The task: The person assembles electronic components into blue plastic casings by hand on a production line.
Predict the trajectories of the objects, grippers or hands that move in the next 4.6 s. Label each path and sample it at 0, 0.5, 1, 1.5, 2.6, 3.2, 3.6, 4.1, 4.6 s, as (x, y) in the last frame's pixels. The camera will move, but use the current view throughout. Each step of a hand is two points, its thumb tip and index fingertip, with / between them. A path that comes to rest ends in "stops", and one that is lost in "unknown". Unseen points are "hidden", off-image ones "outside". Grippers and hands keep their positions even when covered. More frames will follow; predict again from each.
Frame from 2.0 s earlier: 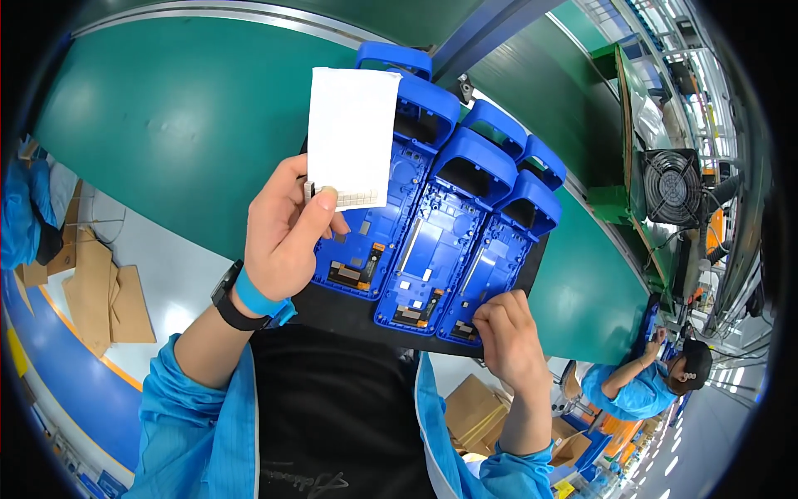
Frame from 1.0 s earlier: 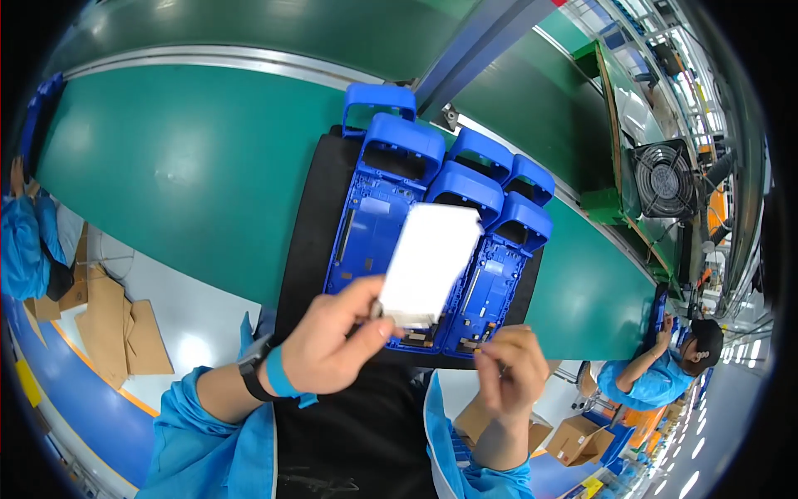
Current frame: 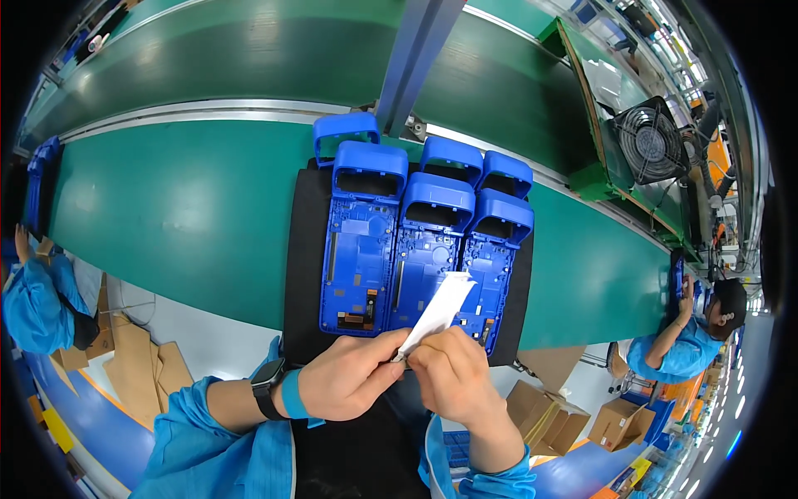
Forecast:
white backing sheet with small adhesive pads: (439, 312) (298, 235) (295, 214) (291, 212) (288, 213) (306, 238) (390, 297) (385, 291) (374, 296)
left hand: (398, 368)/(417, 336) (294, 297)/(298, 264) (290, 268)/(288, 234) (288, 262)/(288, 231) (285, 262)/(286, 232) (303, 309)/(301, 268) (360, 359)/(363, 315) (362, 362)/(363, 317) (356, 361)/(360, 311)
right hand: (415, 358)/(416, 352) (433, 318)/(435, 313) (424, 321)/(421, 317) (426, 318)/(422, 316) (445, 330)/(442, 324) (442, 333)/(439, 323) (380, 351)/(373, 346) (374, 346)/(365, 343) (375, 348)/(370, 339)

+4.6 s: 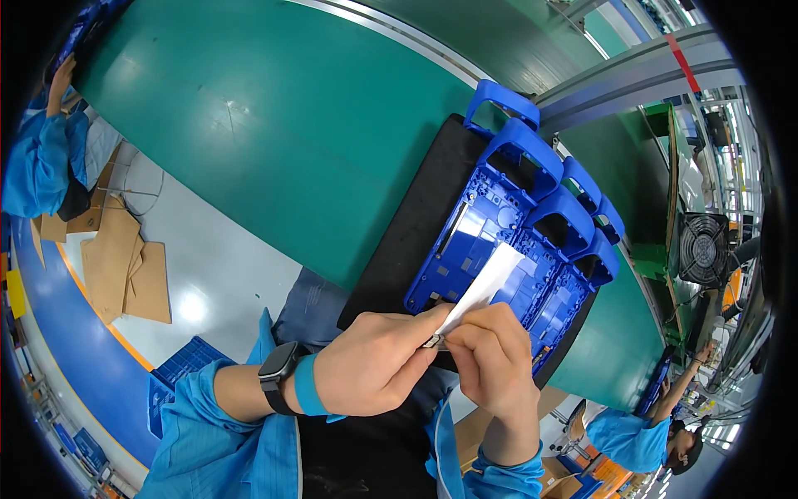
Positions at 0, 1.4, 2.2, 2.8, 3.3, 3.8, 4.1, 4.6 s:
white backing sheet with small adhesive pads: (481, 289) (333, 210) (337, 210) (341, 212) stops
left hand: (431, 352)/(459, 299) (311, 284)/(324, 237) (313, 283)/(324, 235) (317, 284)/(329, 237) stops
right hand: (446, 342)/(456, 333) (459, 274)/(461, 271) (459, 276)/(464, 272) (466, 296)/(469, 292) (465, 295)/(469, 288) (458, 277)/(461, 272) stops

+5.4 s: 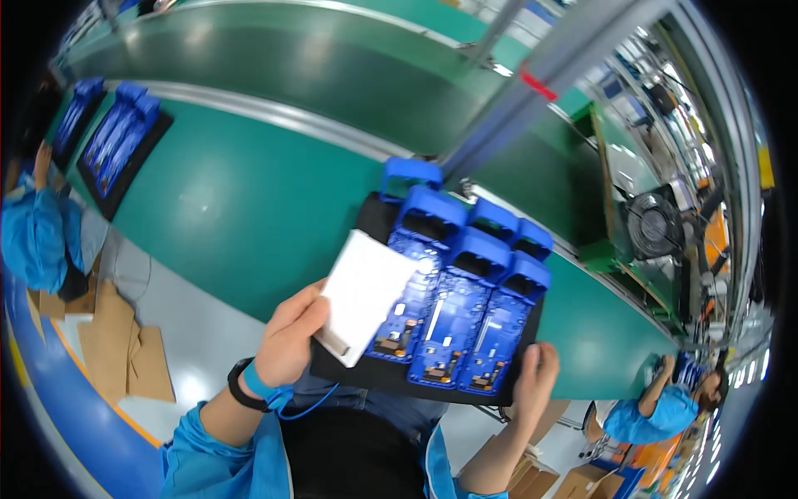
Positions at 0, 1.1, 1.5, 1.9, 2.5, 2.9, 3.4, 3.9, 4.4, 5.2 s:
white backing sheet with small adhesive pads: (363, 294) (556, 408) (493, 354) (368, 298) (459, 342) (464, 337) (423, 304) (314, 241) stops
black foam tray with three blue casings: (449, 312) (595, 368) (592, 360) (611, 347) (650, 340) stops
left hand: (323, 298)/(343, 291) (541, 395)/(543, 405) (465, 353)/(471, 357) (348, 321)/(361, 312) (439, 381)/(437, 370) (442, 374)/(437, 366) (405, 332)/(409, 331) (307, 272)/(314, 272) stops
right hand: (532, 349)/(544, 344) (501, 419)/(489, 406) (567, 410)/(560, 409) (609, 404)/(606, 404) (460, 384)/(470, 380) (451, 385)/(458, 374) (477, 363)/(480, 365) (503, 325)/(505, 321) (502, 325)/(503, 322) (513, 332)/(515, 331)

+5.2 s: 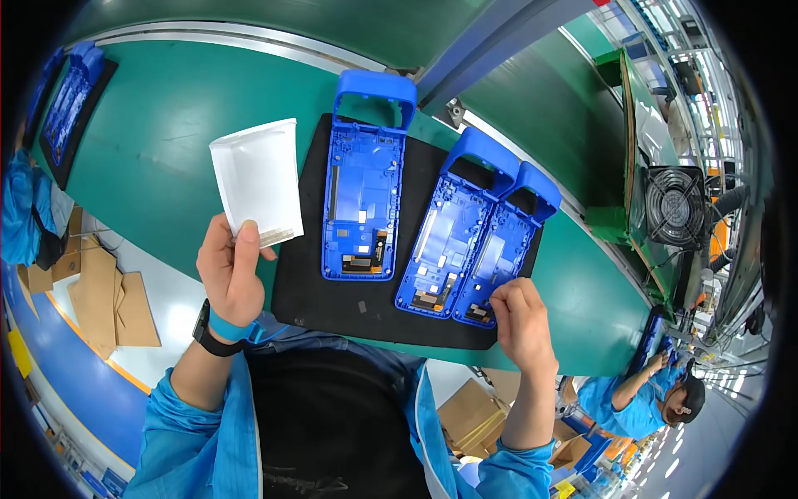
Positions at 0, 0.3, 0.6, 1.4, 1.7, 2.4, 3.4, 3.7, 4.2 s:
white backing sheet with small adhesive pads: (258, 182) (258, 181) (259, 181) (258, 182) (382, 246) (422, 279) (271, 170) (274, 173) hidden
right hand: (499, 297)/(501, 297) (494, 301)/(495, 300) (493, 302)/(494, 301) (464, 322)/(482, 287) (458, 329)/(474, 317) (399, 332)/(405, 322) (439, 271)/(440, 267) stops

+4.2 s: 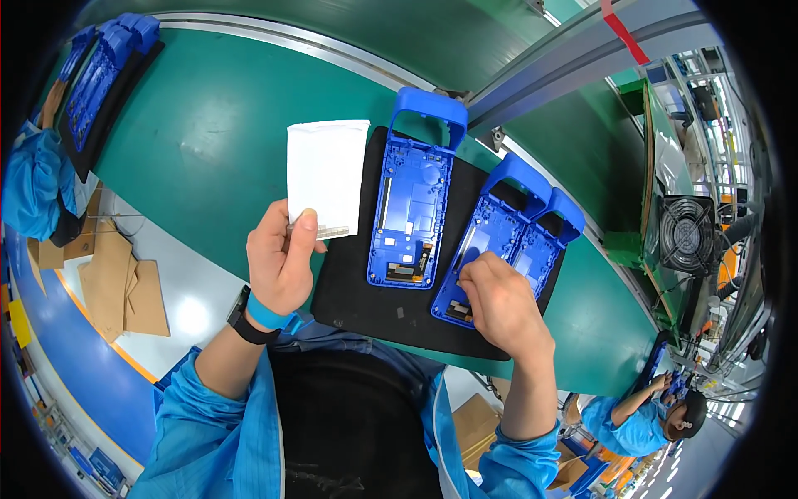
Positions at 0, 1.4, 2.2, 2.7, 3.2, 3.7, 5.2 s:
white backing sheet with small adhesive pads: hidden (370, 228) (399, 252) (433, 269) (333, 191) (299, 170) (305, 171)
right hand: (468, 283)/(470, 280) (475, 299)/(476, 297) (482, 298)/(485, 294) (413, 327)/(416, 317) (427, 288)/(427, 287) (410, 240)/(411, 236) (409, 242)/(415, 237)

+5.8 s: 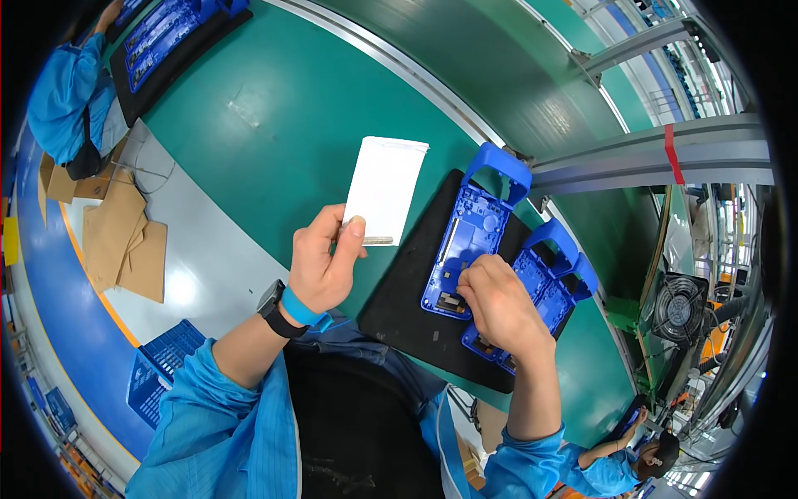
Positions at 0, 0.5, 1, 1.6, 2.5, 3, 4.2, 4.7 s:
white backing sheet with small adhesive pads: (384, 191) (385, 187) (384, 189) (433, 208) (502, 419) (380, 196) (142, 77) (142, 70)
black foam tray with three blue casings: (487, 281) (487, 281) (487, 281) (487, 294) (537, 382) (560, 402) hidden hidden
stack of black foam trays with blue casings: (172, 42) (172, 42) (172, 42) (172, 42) (172, 42) (172, 42) (183, 32) (180, 27)
left hand: (359, 222)/(363, 216) (360, 218)/(364, 213) (359, 219)/(363, 214) (395, 209)/(416, 209) (493, 405)/(484, 414) (345, 202)/(354, 197) (134, 94)/(149, 86) (137, 82)/(150, 74)
right hand: (465, 289)/(468, 286) (464, 289)/(467, 284) (461, 299)/(463, 276) (539, 352)/(557, 345) (473, 405)/(474, 390) (533, 445)/(529, 433) (529, 372)/(524, 376) (470, 318)/(471, 318)

